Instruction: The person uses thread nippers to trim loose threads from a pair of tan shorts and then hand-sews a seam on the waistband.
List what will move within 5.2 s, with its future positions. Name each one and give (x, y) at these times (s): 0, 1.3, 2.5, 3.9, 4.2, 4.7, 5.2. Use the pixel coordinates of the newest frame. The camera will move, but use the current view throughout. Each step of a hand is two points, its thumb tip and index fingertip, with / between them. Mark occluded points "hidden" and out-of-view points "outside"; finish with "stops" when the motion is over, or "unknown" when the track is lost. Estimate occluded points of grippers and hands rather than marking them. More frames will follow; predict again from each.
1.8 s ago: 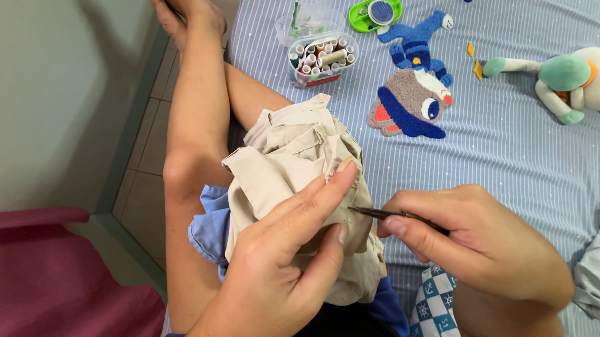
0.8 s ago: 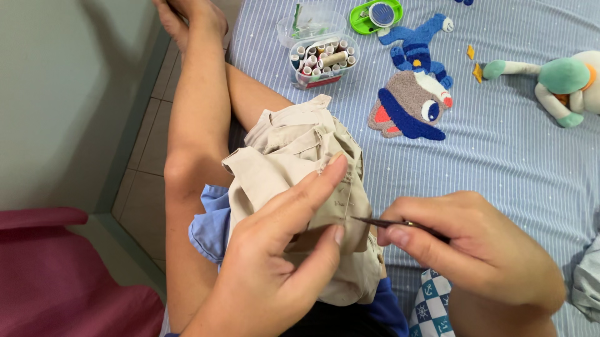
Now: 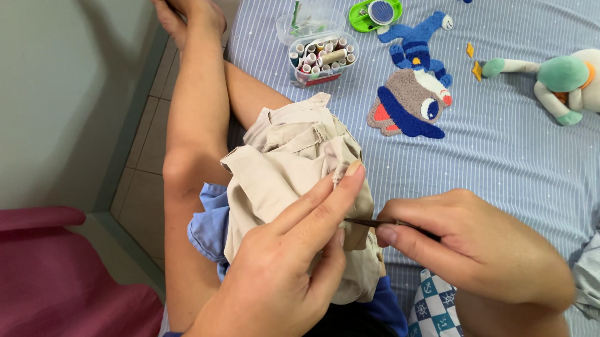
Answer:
dark metal thread nippers: (394, 225) (386, 211) (431, 152) (400, 193) (414, 174) (396, 211) (388, 221)
left hand: (337, 234)/(361, 171) (338, 220)/(353, 170) (338, 222)/(337, 156) (340, 222)/(345, 169) (339, 223)/(339, 168) (337, 223)/(337, 163) (340, 207)/(362, 186)
right hand: (385, 237)/(397, 243) (380, 219)/(392, 231) (402, 150)/(400, 153) (374, 201)/(377, 201) (386, 189)/(385, 174) (391, 225)/(373, 200) (380, 242)/(379, 208)

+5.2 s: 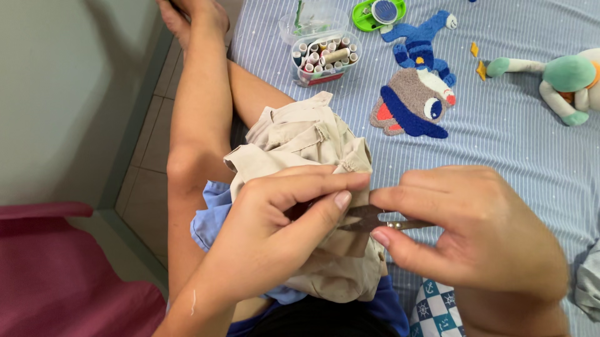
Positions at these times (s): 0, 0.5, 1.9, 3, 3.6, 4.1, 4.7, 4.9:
dark metal thread nippers: (388, 219) (395, 208) (384, 195) (383, 206) (388, 200) (389, 195) stops
left hand: (340, 205)/(362, 184) (328, 227)/(347, 190) (333, 219)/(342, 177) (329, 216)/(341, 174) (326, 219)/(345, 181) (326, 217)/(346, 183) (327, 212)/(349, 181) (324, 209)/(347, 179)
right hand: (380, 239)/(378, 206) (393, 224)/(382, 195) (358, 201)/(354, 178) (384, 222)/(381, 195) (389, 214)/(378, 198) (385, 211)/(378, 193) (389, 210)/(384, 194) (388, 213)/(379, 192)

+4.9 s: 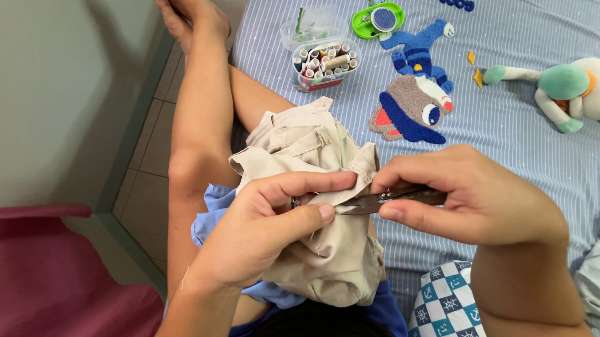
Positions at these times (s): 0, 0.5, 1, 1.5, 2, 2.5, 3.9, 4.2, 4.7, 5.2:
dark metal thread nippers: (391, 198) (400, 204) (402, 203) (402, 200) (413, 200) (422, 177) (393, 212) (392, 213) (388, 213) (398, 216)
left hand: (327, 210)/(349, 182) (335, 218)/(361, 187) (340, 218)/(367, 191) (334, 221)/(364, 194) (335, 217)/(349, 174) (345, 237)/(347, 161) (338, 225)/(325, 170) (336, 231)/(331, 175) stops
right hand: (390, 216)/(381, 195) (402, 224)/(388, 206) (402, 222)/(389, 206) (408, 217)/(390, 201) (387, 225)/(387, 203) (385, 195)/(385, 148) (384, 223)/(377, 217) (387, 225)/(380, 217) (382, 226)/(376, 220) (366, 222)/(366, 204)

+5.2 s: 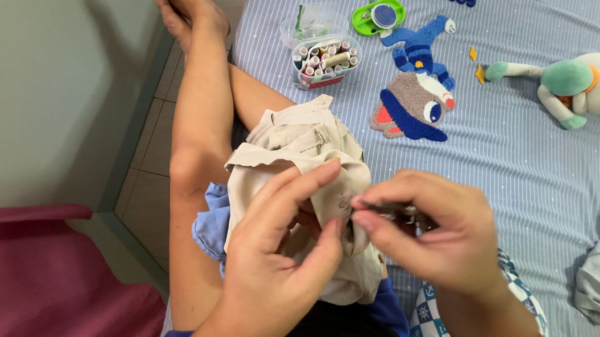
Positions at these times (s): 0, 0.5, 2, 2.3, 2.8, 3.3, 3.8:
dark metal thread nippers: (398, 213) (413, 194) (383, 203) (418, 190) (380, 212) (391, 209) (431, 189)
left hand: (338, 228)/(331, 168) (334, 228)/(328, 168) (344, 227)/(342, 169) (342, 227)/(339, 166) (344, 228)/(345, 165) (345, 224)/(344, 163) (343, 222)/(342, 157)
right hand: (367, 220)/(367, 202) (378, 183)/(382, 172) (364, 204)/(370, 185) (387, 181)/(389, 172) (348, 211)/(375, 190) (358, 209)/(371, 185) (396, 179)/(409, 165)

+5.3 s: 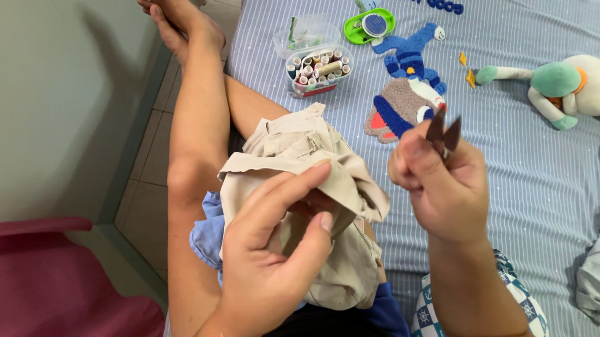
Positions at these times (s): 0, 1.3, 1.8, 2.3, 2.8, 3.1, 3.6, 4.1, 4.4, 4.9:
dark metal thread nippers: (442, 148) (428, 130) (425, 227) (408, 237) (398, 220) (387, 158) (344, 145) (384, 176) (396, 219) (396, 170)
tan shorts: (306, 201) (320, 201) (317, 203) (317, 206) (318, 206) (314, 206) (311, 204) (308, 199) (306, 199) (305, 203)
left hand: (325, 221)/(324, 170) (333, 212)/(339, 208) (330, 220)/(343, 213) (342, 232)/(354, 221) (335, 218)/(347, 215) (344, 219)/(349, 205) (333, 216)/(329, 203) (307, 202)/(307, 192) (320, 205)/(317, 193) (319, 203)/(319, 191)
right hand: (414, 142)/(404, 159) (393, 150)/(385, 145) (410, 243)/(387, 224) (397, 253)/(380, 232) (389, 236)/(369, 221) (374, 181)/(370, 140) (328, 158)/(323, 154) (389, 178)/(357, 172) (340, 211)/(345, 192) (372, 171)/(368, 174)

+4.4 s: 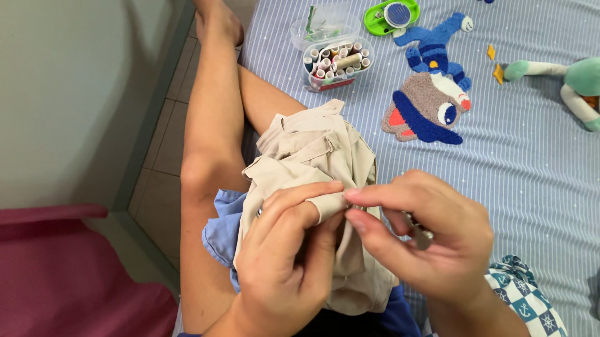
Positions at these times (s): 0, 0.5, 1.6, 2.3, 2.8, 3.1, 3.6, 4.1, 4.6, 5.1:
dark metal thread nippers: (416, 227) (417, 174) (402, 226) (432, 210) (378, 213) (412, 188) (394, 191) (396, 209) (405, 204) (391, 180)
tan shorts: (321, 204) (320, 208) (323, 211) (324, 212) (323, 211) (322, 211) (328, 208) (330, 210) (325, 210) (332, 213)
left hand: (336, 210)/(333, 199) (334, 209)/(335, 195) (344, 223)/(343, 215) (351, 222)/(351, 214) (330, 232)/(342, 200) (347, 215)/(344, 202) (313, 196)/(292, 200) (346, 211)/(352, 192) (351, 218)/(348, 209) (343, 216)/(347, 209)
right hand: (355, 216)/(362, 197) (391, 174)/(386, 177) (395, 241)/(378, 186) (384, 213)/(381, 194) (359, 221)/(367, 193) (379, 190)/(394, 163) (360, 208)/(362, 200) (369, 218)/(373, 215) (376, 220)/(379, 222) (376, 199)/(369, 197)

